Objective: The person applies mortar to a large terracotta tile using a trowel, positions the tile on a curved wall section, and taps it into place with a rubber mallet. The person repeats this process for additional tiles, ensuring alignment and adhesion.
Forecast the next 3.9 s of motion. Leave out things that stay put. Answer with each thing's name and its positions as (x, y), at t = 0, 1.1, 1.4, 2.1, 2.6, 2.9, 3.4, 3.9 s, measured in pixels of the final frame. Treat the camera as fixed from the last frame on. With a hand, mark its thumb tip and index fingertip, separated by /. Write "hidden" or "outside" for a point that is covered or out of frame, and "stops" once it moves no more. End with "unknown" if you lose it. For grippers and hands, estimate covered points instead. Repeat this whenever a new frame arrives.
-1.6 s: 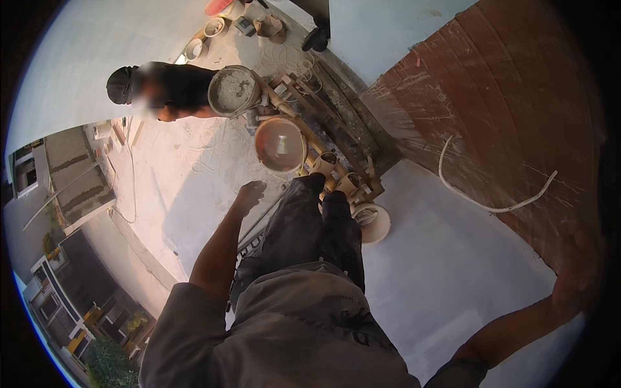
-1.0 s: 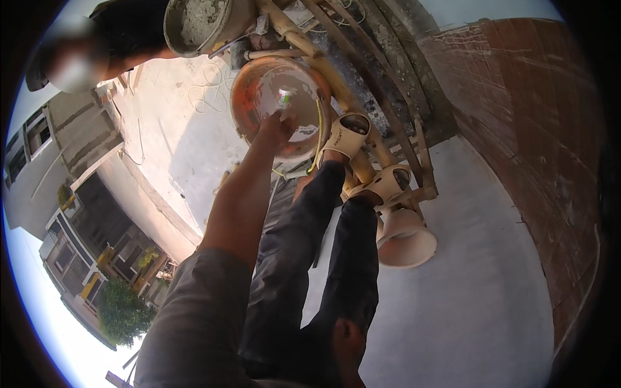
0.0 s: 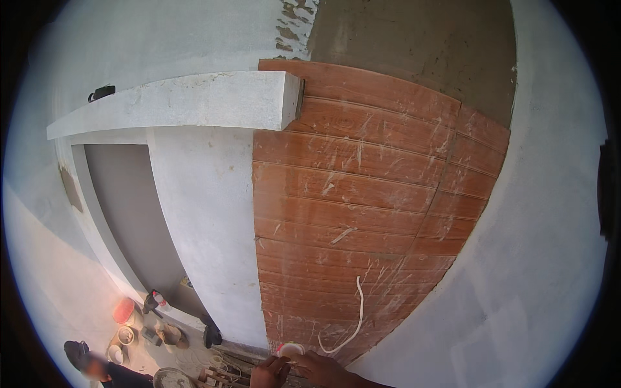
small printed plastic cup: (290, 352) (462, 77) (524, 184) (519, 155) (383, 61) (424, 87) (452, 98) (406, 300)
left hand: (283, 366)/(280, 357) outside outside outside outside outside outside outside
right hand: (297, 372)/(295, 356) (459, 57)/(467, 67) (518, 162)/(526, 162) (517, 143)/(523, 146) (373, 46)/(382, 45) (418, 75)/(427, 71) (443, 90)/(450, 91) (405, 304)/(408, 299)

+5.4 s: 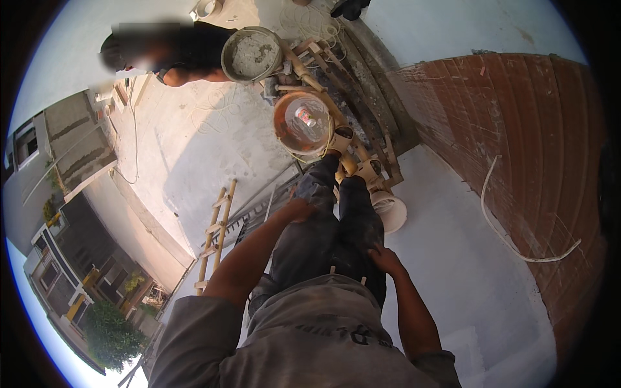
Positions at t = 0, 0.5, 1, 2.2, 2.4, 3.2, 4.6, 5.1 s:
small printed plastic cup: (305, 116) (305, 116) (305, 116) (305, 116) (305, 116) (305, 116) (316, 119) (282, 102)
left hand: (314, 210)/(307, 210) (324, 210)/(303, 200) (335, 212)/(316, 209) (340, 204)/(323, 204) (343, 203)/(326, 204) stops
right hand: (367, 250)/(373, 240) (363, 189)/(367, 186) (320, 90)/(324, 83) (285, 60)/(282, 50) (276, 52)/(273, 43) (269, 51)/(271, 46) (319, 117)/(318, 112) (292, 108)/(291, 101)

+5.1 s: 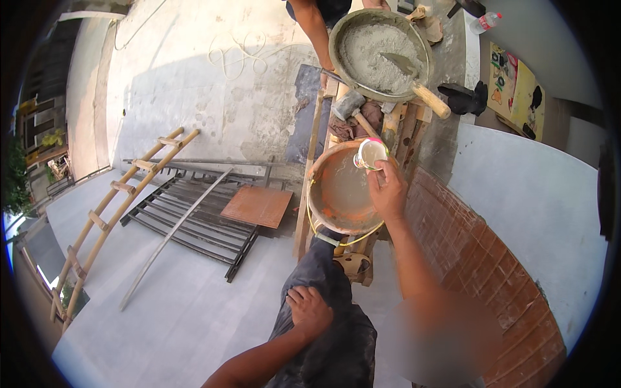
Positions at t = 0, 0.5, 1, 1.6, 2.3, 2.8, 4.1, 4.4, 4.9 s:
small printed plastic cup: (371, 154) (381, 90) (359, 158) (365, 183) (391, 78) (360, 179) (365, 187) stops
wooden-handled trowel: (417, 85) (417, 85) (417, 85) (417, 85) (417, 85) (417, 85) (383, 79) (378, 101) (385, 111)
gray-green mortar bucket: (380, 55) (380, 55) (380, 55) (380, 55) (380, 55) (380, 55) (373, 57) (372, 74) (378, 80)
left hand: (328, 306)/(306, 291) (328, 306)/(305, 290) (329, 306)/(306, 290) (325, 306)/(305, 291) (326, 305)/(306, 289) (316, 300)/(296, 290) (343, 73)/(347, 74) (340, 94)/(343, 96) (362, 134)/(349, 137)
right hand: (371, 172)/(378, 163) (393, 78)/(396, 86) (373, 142)/(373, 150) (363, 189)/(370, 186) (402, 71)/(409, 81) (361, 197)/(370, 190) (367, 291)/(368, 288) (370, 294)/(370, 292) (344, 307)/(349, 299)

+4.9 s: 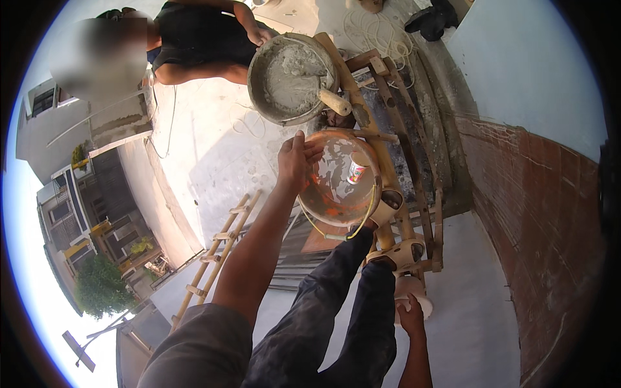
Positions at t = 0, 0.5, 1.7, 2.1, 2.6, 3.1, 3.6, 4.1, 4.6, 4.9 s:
left hand: (299, 131)/(304, 138) (326, 294)/(319, 275) unknown
right hand: (399, 304)/(409, 294) (391, 331)/(398, 323) unknown

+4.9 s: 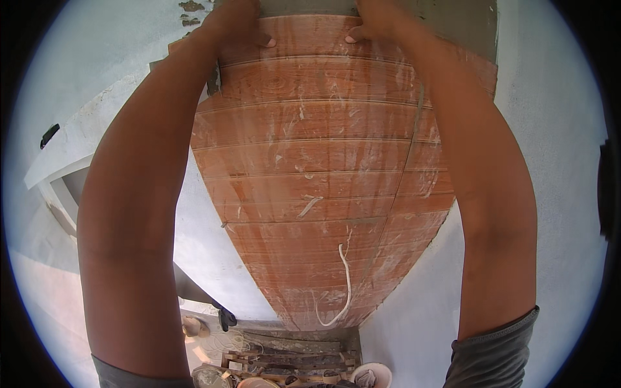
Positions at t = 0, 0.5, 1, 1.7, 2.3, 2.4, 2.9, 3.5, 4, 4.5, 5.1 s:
large notched terracotta tile: (309, 121) (309, 121) (309, 121) (309, 121) (309, 121) (309, 121) (309, 121) (309, 121) (309, 121) (305, 182) (302, 183)
left hand: (265, 42)/(251, 17) (249, 46)/(235, 22) (260, 50)/(244, 23) (272, 46)/(255, 17) (299, 342)/(288, 332) outside outside outside outside/(219, 386) (242, 119)/(227, 71) (255, 95)/(227, 45)
right hand: (355, 36)/(370, 19) (323, 195)/(332, 164) (394, 122)/(402, 98) (396, 87)/(393, 58) (301, 246)/(294, 231) (293, 292)/(284, 280) (269, 369)/(261, 362) (287, 296)/(282, 282) (372, 96)/(387, 69) (358, 111)/(378, 69) (367, 111)/(392, 66)

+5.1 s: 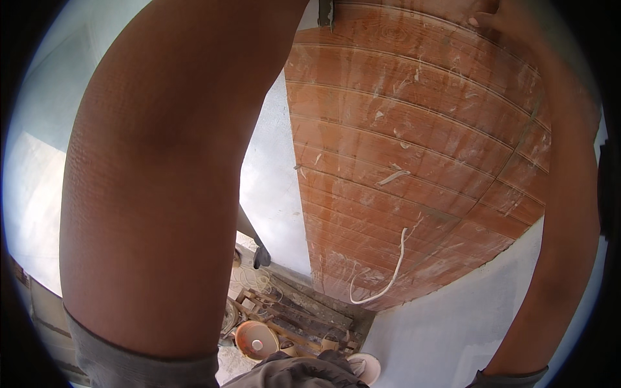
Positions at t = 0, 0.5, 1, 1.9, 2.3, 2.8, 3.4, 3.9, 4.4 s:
large notched terracotta tile: (412, 92) (425, 90) (422, 89) (422, 87) (425, 95) (412, 89) (425, 55) (417, 70) (415, 63)
left hand: outside outside outside outside (432, 35)/outside (318, 94)/(289, 92) (312, 82)/(286, 78) (298, 67)/(293, 75) (297, 66)/(293, 75)
right hand: (485, 26)/outside (486, 23)/(507, 9) (486, 22)/(498, 0) (485, 20)/(499, 2) (487, 24)/(498, 2) (482, 22)/outside (526, 150)/(528, 161) (518, 147)/(518, 163) (516, 147)/(518, 161)

